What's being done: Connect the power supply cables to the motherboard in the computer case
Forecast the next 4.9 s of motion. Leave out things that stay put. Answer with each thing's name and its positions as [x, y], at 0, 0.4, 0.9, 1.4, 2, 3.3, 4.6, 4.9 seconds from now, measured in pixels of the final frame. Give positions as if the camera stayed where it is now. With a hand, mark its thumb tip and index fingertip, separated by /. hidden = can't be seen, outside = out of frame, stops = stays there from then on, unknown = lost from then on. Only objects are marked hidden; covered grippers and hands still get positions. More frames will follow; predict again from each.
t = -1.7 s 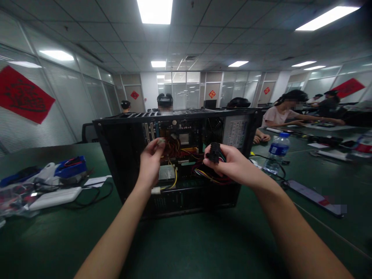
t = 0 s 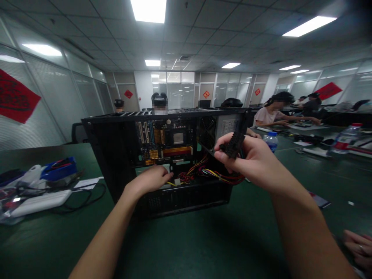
main power cable with black connector: [234, 145] [217, 152] [208, 148] [200, 149] [198, 150] [192, 149] [181, 164] [179, 164]
cable bundle with white connectors: [180, 180] [192, 178] hidden hidden hidden hidden hidden hidden
left hand: [175, 173]/[167, 184] [188, 175]/[193, 174] [206, 165]/[207, 159] [194, 157]/[195, 154] [192, 154]/[193, 152] [185, 152]/[188, 150] [175, 164]/[174, 168] [174, 164]/[173, 168]
right hand: [214, 155]/[216, 151] [208, 164]/[204, 153] [208, 145]/[208, 154] [198, 148]/[199, 152] [198, 151]/[199, 154] [189, 155]/[189, 149] [183, 163]/[190, 167] [182, 164]/[189, 167]

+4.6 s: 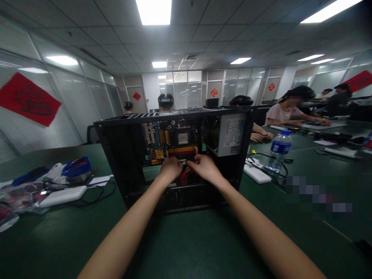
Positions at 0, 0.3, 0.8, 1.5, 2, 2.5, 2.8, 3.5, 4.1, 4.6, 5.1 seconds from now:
right hand: [188, 163]/[195, 167] [187, 163]/[194, 166] [187, 162]/[192, 167] [192, 160]/[193, 165] [186, 160]/[185, 164] [184, 160]/[184, 164] [183, 159]/[184, 163] [191, 165]/[189, 167] [191, 161]/[190, 165] stops

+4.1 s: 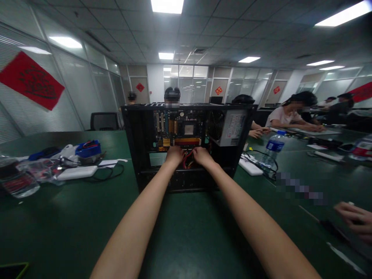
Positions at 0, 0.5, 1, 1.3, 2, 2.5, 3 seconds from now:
left hand: [183, 151]/[181, 154] [182, 155]/[182, 158] [182, 152]/[181, 154] [176, 171]/[166, 173] [170, 181]/[161, 176] [138, 149]/[118, 134] [137, 148]/[138, 150]
right hand: [194, 151]/[192, 155] [194, 153]/[192, 154] [193, 151]/[194, 154] [198, 170]/[206, 170] [200, 177]/[207, 172] [233, 144]/[244, 135] [227, 148]/[227, 148]

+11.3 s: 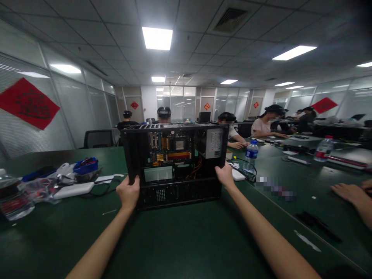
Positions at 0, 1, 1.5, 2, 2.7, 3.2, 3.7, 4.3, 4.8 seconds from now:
cable bundle with white connectors: [196, 170] [196, 170] [196, 170] [196, 170] [195, 175] [184, 160] [184, 158] [171, 156] [189, 152]
left hand: [137, 176]/[137, 182] [138, 177]/[138, 175] [138, 178]/[139, 174] [141, 179]/[131, 168] [167, 187]/[166, 184] [169, 188]/[167, 184] [186, 161]/[186, 161] [167, 153]/[167, 153] [188, 147]/[188, 150]

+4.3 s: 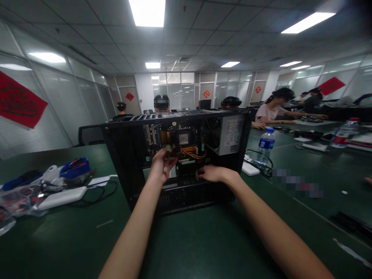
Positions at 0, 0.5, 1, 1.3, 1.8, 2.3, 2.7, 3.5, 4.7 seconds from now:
main power cable with black connector: hidden hidden hidden hidden hidden [195, 154] [167, 163] [158, 168] [186, 155]
cable bundle with white connectors: [173, 153] [200, 151] [208, 152] [203, 152] [192, 144] [232, 187] [232, 187] [228, 200] hidden
left hand: [168, 149]/[168, 149] [197, 142]/[196, 147] [203, 142]/[202, 146] [196, 141]/[196, 143] [186, 138]/[185, 138] [197, 153]/[200, 150] [169, 170]/[172, 168] [173, 158]/[180, 151] [181, 159]/[177, 148]
right hand: [196, 175]/[198, 179] [197, 180]/[199, 180] [198, 179]/[197, 179] [195, 170]/[196, 170] [188, 157]/[187, 160] unknown

